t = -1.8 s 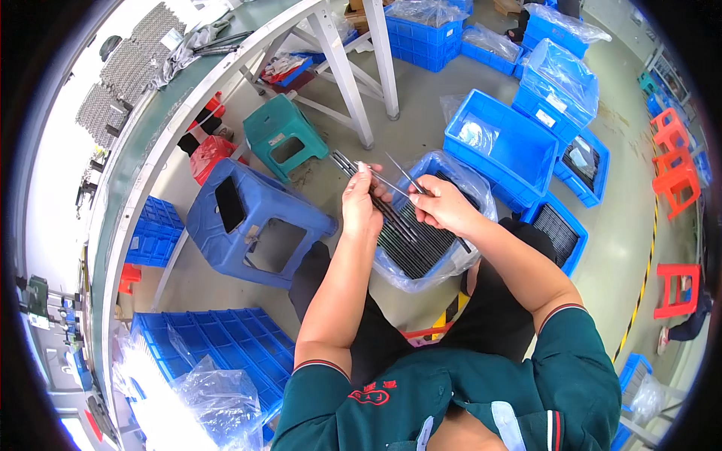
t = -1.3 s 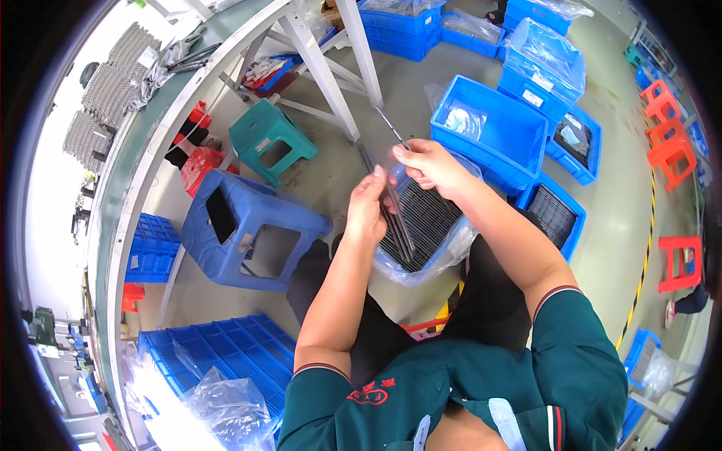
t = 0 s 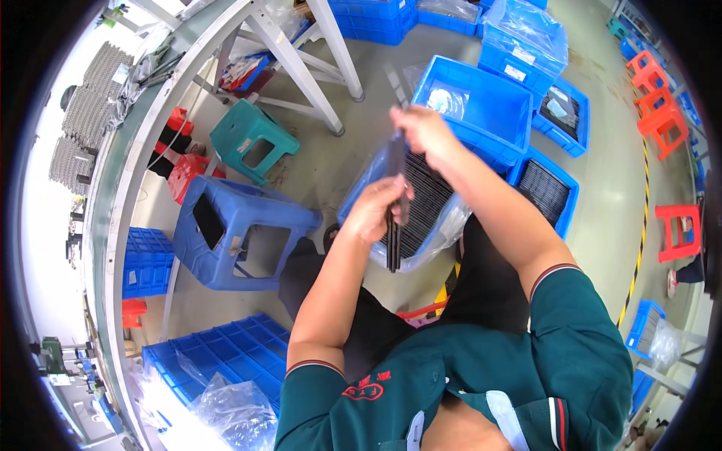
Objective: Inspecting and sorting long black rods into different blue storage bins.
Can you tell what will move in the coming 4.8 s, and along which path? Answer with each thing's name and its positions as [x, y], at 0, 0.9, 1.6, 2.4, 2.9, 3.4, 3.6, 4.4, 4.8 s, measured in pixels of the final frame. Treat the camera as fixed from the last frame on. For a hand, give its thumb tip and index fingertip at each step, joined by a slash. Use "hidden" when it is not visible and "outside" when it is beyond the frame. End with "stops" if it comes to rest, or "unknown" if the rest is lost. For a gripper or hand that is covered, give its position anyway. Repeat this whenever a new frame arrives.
bundle of long black rods: [395, 205] [373, 195] [348, 187] [388, 207] [384, 203] [403, 154] [411, 166] [407, 207] hidden
small metal ring gauge: hidden hidden [330, 159] hidden hidden hidden [314, 167] [299, 191] [299, 192]
left hand: [401, 178]/[408, 195] [354, 160]/[371, 170] [320, 155]/[340, 158] [392, 169]/[401, 189] [375, 165]/[392, 179] [331, 154]/[348, 164] [302, 164]/[320, 170] [280, 188]/[309, 196] [279, 188]/[308, 197]
right hand: [397, 105]/[404, 119] [378, 143]/[377, 152] [381, 185]/[366, 162] [398, 102]/[400, 118] [375, 151]/[393, 163] [385, 107]/[394, 125] [396, 133]/[405, 145] [395, 203]/[408, 197] [404, 201]/[414, 195]

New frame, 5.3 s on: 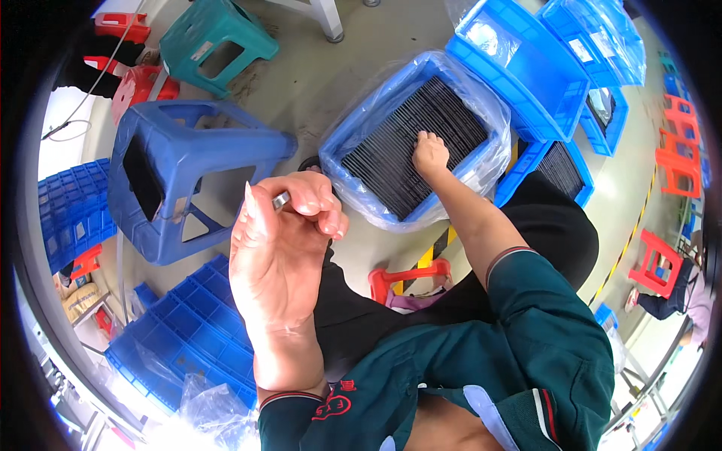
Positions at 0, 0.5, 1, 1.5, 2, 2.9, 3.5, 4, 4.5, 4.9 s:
bundle of long black rods: hidden hidden hidden [549, 178] [549, 180] [542, 195] [579, 140] [416, 167] [416, 160] [430, 144]
small metal ring gauge: [297, 178] [320, 156] [391, 134] [331, 132] [341, 130] [361, 127] [373, 112] [261, 118] [286, 111] hidden
right hand: [419, 143]/[422, 141] [475, 77]/[478, 72] [575, 206]/[576, 203] [552, 193]/[557, 188] [552, 184]/[556, 180] [538, 199]/[541, 198] [567, 152]/[565, 156] [415, 199]/[423, 194] [407, 197]/[419, 193] [416, 159]/[418, 159]

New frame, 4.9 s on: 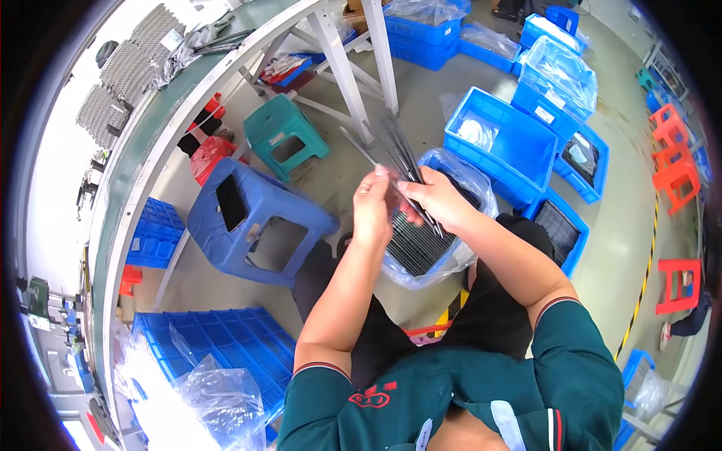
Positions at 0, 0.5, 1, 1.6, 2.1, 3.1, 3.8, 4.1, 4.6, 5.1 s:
bundle of long black rods: [411, 178] [433, 155] [446, 150] [423, 184] [420, 192] [469, 142] [416, 186] [419, 176] [419, 192] [422, 169]
small metal ring gauge: hidden hidden hidden [343, 169] [358, 165] [440, 219] [417, 197] [357, 170] [369, 169] [411, 194]
left hand: [377, 167]/[392, 177] [418, 189]/[425, 208] [410, 188]/[423, 201] [334, 166]/[351, 171] [351, 161]/[367, 168] [437, 211]/[437, 231] [407, 187]/[417, 206] [351, 165]/[368, 172] [365, 164]/[379, 175] [398, 175]/[406, 192]
right hand: [403, 183]/[406, 187] [418, 153]/[422, 161] [429, 146]/[433, 159] [412, 196]/[421, 197] [410, 201]/[420, 206] [460, 119]/[465, 132] [407, 174]/[419, 184] [417, 184]/[426, 188] [412, 196]/[422, 199] [415, 161]/[413, 168]

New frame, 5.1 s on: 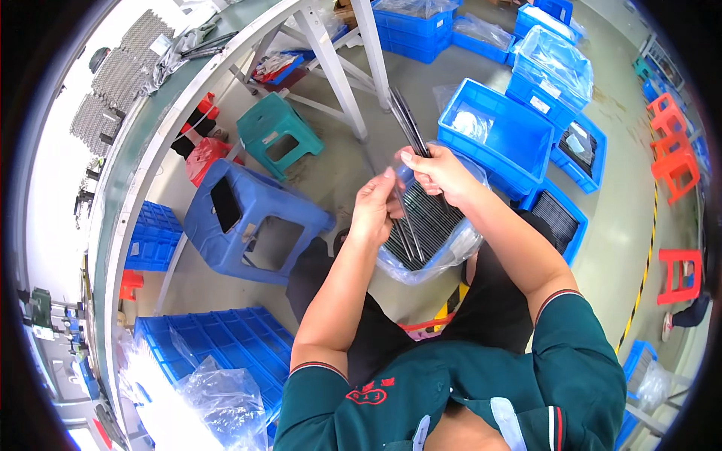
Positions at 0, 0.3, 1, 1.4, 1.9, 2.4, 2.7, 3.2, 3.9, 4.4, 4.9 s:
bundle of long black rods: [413, 163] [416, 217] [404, 215] [365, 199] [379, 202] [404, 206] [417, 222] [405, 218] [359, 193] [384, 199] [405, 214]
small metal ring gauge: [402, 190] [429, 206] [410, 191] [349, 165] [378, 180] [410, 198] [429, 209] [393, 189] [345, 164] hidden hidden
left hand: [389, 171]/[398, 187] [427, 199]/[427, 218] [402, 183]/[411, 201] [339, 161]/[358, 167] [368, 162]/[382, 172] [401, 174]/[408, 193] [430, 201]/[429, 221] [405, 185]/[413, 204] [333, 161]/[353, 166] [381, 166]/[394, 176] [404, 178]/[412, 196]
right hand: [405, 155]/[404, 163] [432, 123]/[437, 135] [399, 169]/[410, 181] [412, 186]/[414, 186] [404, 188]/[403, 186] [405, 153]/[406, 162] [452, 106]/[455, 122] [396, 168]/[409, 180] [407, 194]/[404, 192] [403, 184]/[393, 182] [401, 157]/[402, 169]

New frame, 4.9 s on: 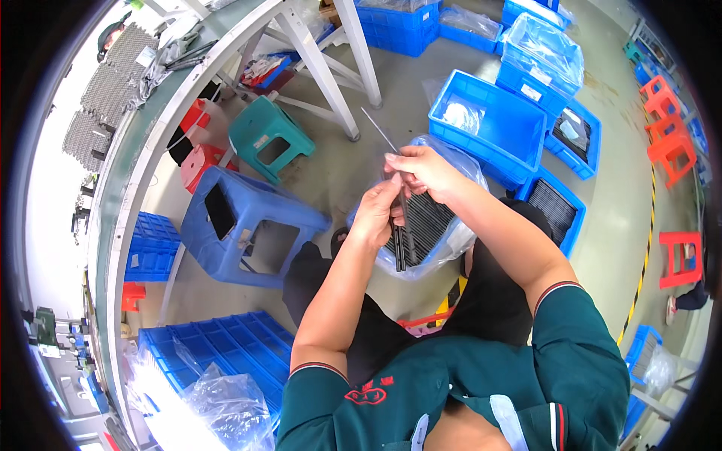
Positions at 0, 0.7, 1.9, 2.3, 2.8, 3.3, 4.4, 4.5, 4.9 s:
small metal ring gauge: hidden [411, 180] [421, 164] [423, 156] [424, 158] [422, 168] hidden hidden [388, 176]
left hand: [394, 175]/[403, 193] [407, 175]/[408, 198] [405, 181]/[416, 198] [414, 192]/[414, 198] [411, 194]/[417, 196] [402, 178]/[420, 191] [392, 175]/[405, 195] [391, 173]/[405, 195] [378, 170]/[393, 191]
right hand: [389, 155]/[391, 167] [439, 99]/[440, 114] [444, 85]/[443, 104] [451, 82]/[450, 100] [448, 83]/[445, 101] [445, 85]/[438, 104] [423, 118]/[428, 136] [406, 138]/[414, 154] [387, 159]/[391, 174]

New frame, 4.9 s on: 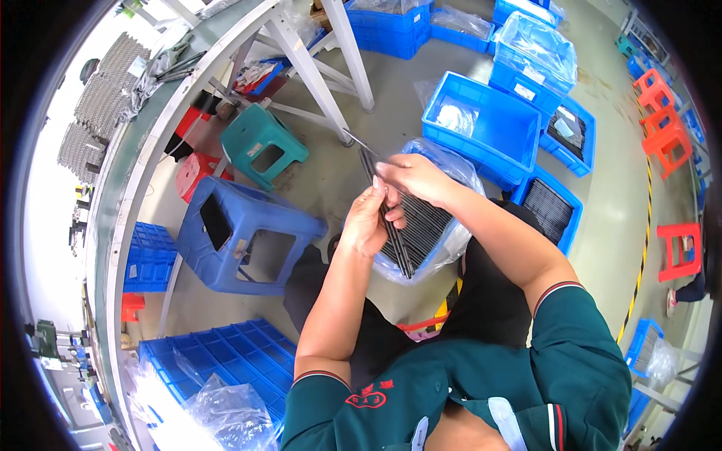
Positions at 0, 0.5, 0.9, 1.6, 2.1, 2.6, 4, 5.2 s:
bundle of long black rods: [387, 214] [344, 205] [350, 208] [368, 218] [372, 208] [396, 225] [429, 176] hidden
small metal ring gauge: [381, 184] [326, 178] [339, 182] hidden hidden hidden [329, 197] [317, 206]
left hand: [372, 178]/[387, 199] [309, 174]/[334, 174] [326, 172]/[347, 176] [362, 176]/[378, 181] [360, 172]/[376, 186] [401, 190]/[406, 211] [315, 190]/[339, 205] [299, 199]/[328, 215]
right hand: [380, 166]/[385, 182] [393, 205]/[376, 193] [396, 205]/[382, 192] [383, 196]/[382, 206] [386, 173]/[390, 189] [409, 120]/[413, 139] [409, 154]/[417, 167] [426, 205]/[432, 201]

